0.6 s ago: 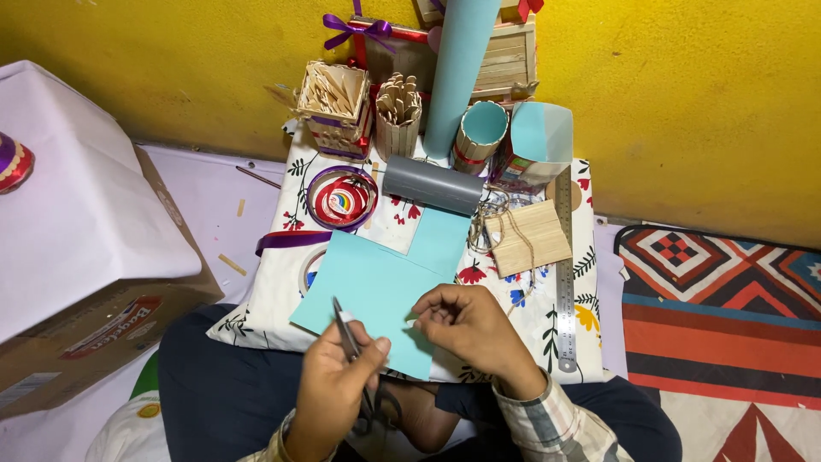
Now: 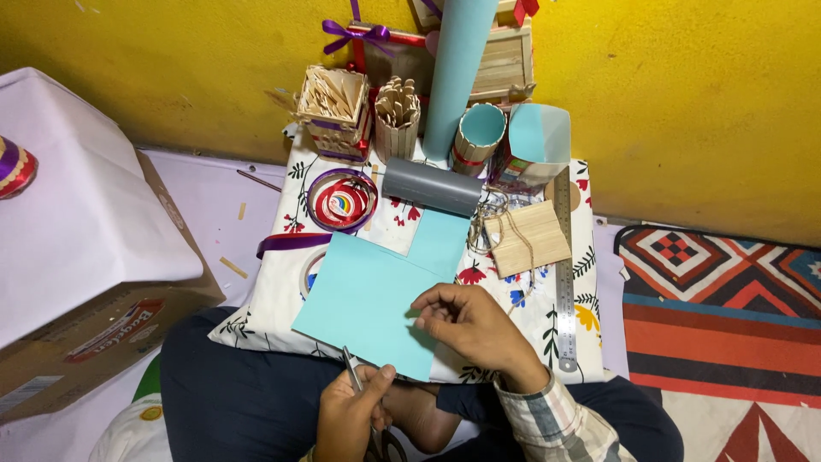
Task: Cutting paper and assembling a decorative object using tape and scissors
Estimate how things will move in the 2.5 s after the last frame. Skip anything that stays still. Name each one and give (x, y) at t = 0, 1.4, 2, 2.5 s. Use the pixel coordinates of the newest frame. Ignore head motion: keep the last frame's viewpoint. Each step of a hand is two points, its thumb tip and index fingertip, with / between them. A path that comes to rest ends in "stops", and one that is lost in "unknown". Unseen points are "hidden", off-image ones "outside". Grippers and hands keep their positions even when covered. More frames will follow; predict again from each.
black-handled scissors: (368, 412) (319, 383) (338, 337) (340, 336)
L-shaped light blue paper sheet: (382, 295) (361, 285) (405, 280) (408, 273)
small piece of clear tape: (412, 318) (444, 296) (486, 261) (488, 256)
left hand: (387, 370)/(386, 386) (315, 331)/(329, 340) (353, 319)/(357, 315) (356, 314)/(358, 313)
right hand: (419, 326)/(411, 316) (446, 311)/(438, 285) (488, 273)/(485, 251) (489, 270)/(486, 248)

